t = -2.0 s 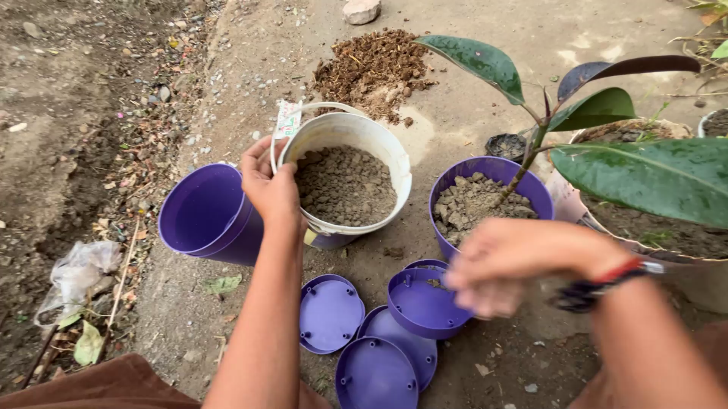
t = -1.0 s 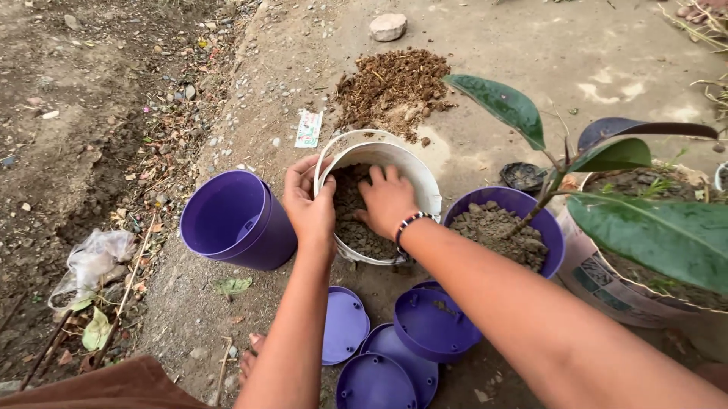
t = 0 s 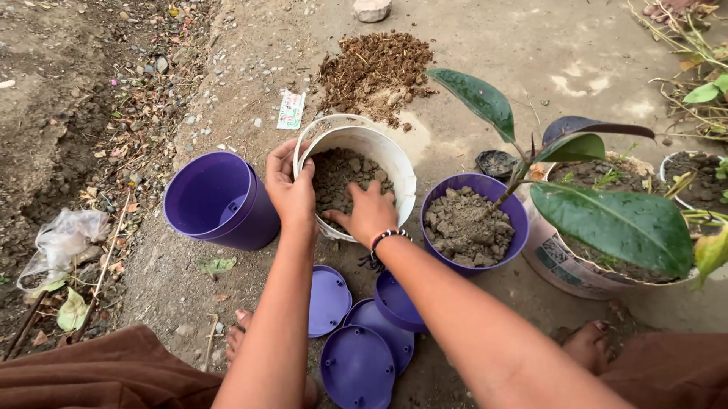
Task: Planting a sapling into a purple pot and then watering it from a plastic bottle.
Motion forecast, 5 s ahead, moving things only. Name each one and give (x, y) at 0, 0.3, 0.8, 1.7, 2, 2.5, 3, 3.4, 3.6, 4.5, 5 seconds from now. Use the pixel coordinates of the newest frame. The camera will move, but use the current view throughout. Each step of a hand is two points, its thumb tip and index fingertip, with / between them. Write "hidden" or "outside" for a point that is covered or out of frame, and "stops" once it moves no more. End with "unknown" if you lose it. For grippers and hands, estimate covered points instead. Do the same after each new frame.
right hand: (330, 216)/(351, 191) (337, 217)/(345, 194) (347, 193)/(358, 178) (501, 213)/(492, 225) (535, 189)/(524, 202) (509, 212)/(498, 193) (507, 211)/(495, 195) (507, 197)/(490, 187) (488, 187)/(465, 176) (485, 197)/(474, 188) (526, 186)/(511, 178)

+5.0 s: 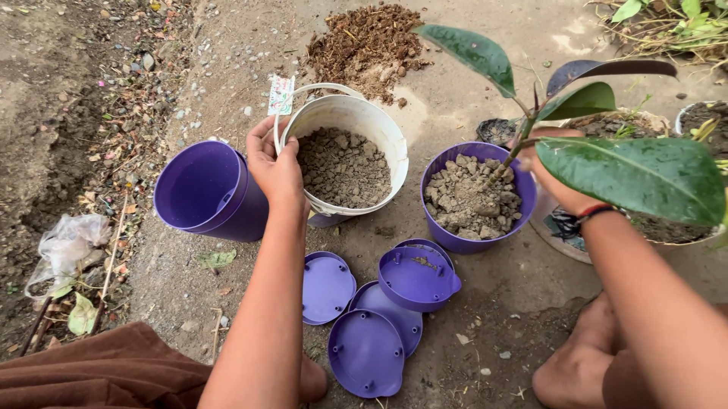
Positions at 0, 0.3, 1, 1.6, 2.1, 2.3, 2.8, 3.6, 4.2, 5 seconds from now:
right hand: (524, 153)/(508, 146) (507, 246)/(505, 256) (321, 184)/(330, 148) (299, 192)/(287, 158) (325, 201)/(316, 180) (314, 198)/(324, 148) (309, 204)/(301, 176) (321, 201)/(319, 172) (321, 194)/(321, 169) (331, 135)/(337, 127)

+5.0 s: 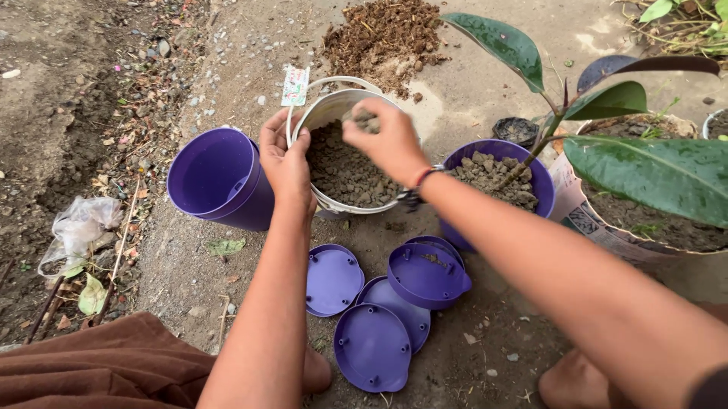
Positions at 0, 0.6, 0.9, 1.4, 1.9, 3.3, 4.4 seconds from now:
white plastic bucket of soil: (351, 153) (355, 151) (354, 151) (355, 150) (354, 150) (355, 151) (360, 140)
right hand: (346, 126)/(352, 118) (461, 204)/(452, 184) (472, 215)/(457, 189) (474, 193)/(458, 169) (504, 222)/(486, 212) (505, 222)/(497, 215) (339, 192)/(348, 152)

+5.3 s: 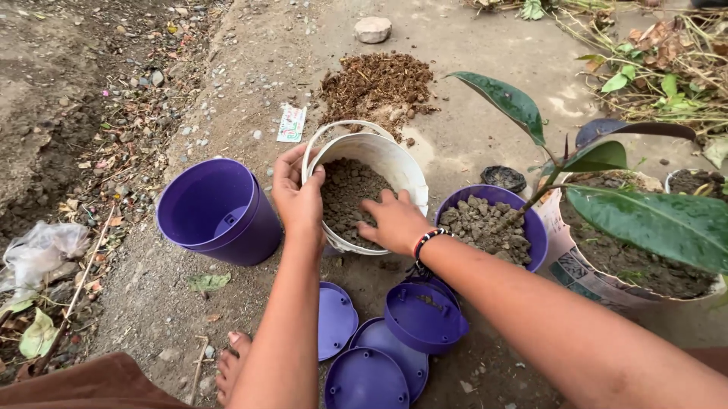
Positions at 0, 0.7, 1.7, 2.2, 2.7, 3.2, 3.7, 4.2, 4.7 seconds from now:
white plastic bucket of soil: (367, 194) (368, 196) (369, 197) (366, 194) (365, 190) (345, 187) (357, 183) (371, 183) (372, 179)
left hand: (321, 171)/(307, 148) (321, 171)/(308, 148) (324, 171)/(311, 149) (322, 171)/(311, 150) (320, 166)/(309, 146) (298, 167)/(283, 145) (309, 164)/(294, 139) (327, 162)/(313, 137) (326, 160)/(312, 134)
right hand: (359, 230)/(363, 209) (347, 243)/(358, 216) (360, 222)/(367, 212) (361, 202)/(367, 195) (427, 185)/(423, 191) (530, 242)/(525, 254) (565, 204)/(558, 212) (562, 181)/(548, 183) (553, 165)/(537, 174)

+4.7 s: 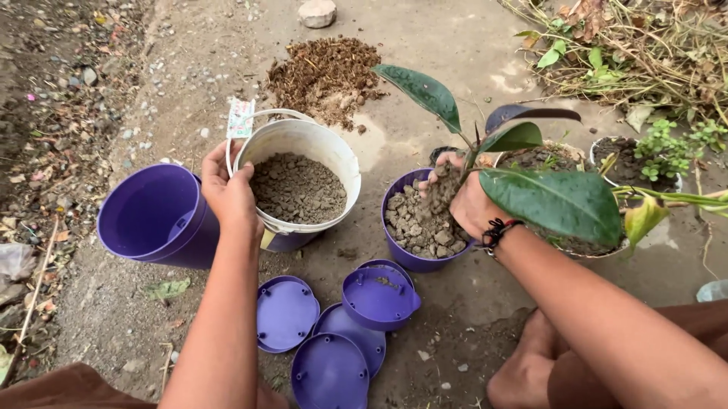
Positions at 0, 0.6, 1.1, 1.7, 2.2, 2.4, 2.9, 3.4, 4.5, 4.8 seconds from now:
right hand: (454, 155)/(442, 164) (465, 174)/(448, 185) (458, 211)/(448, 203) (464, 229)/(462, 225) (467, 212)/(465, 207) (467, 215)/(455, 205) (446, 242)/(451, 233) (395, 288)/(409, 298) (289, 235)/(289, 205) (297, 226)/(297, 206)

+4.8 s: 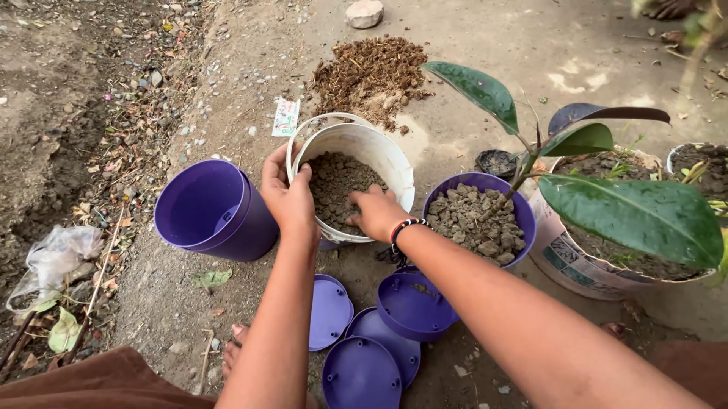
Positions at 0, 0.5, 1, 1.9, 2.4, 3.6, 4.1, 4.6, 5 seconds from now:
right hand: (348, 225)/(348, 205) (367, 179)/(368, 186) (388, 175)/(380, 173) (539, 223)/(537, 217) (529, 181)/(525, 178) (499, 212)/(469, 209) (509, 241)/(506, 234) (517, 253)/(514, 239) (520, 248)/(520, 240)

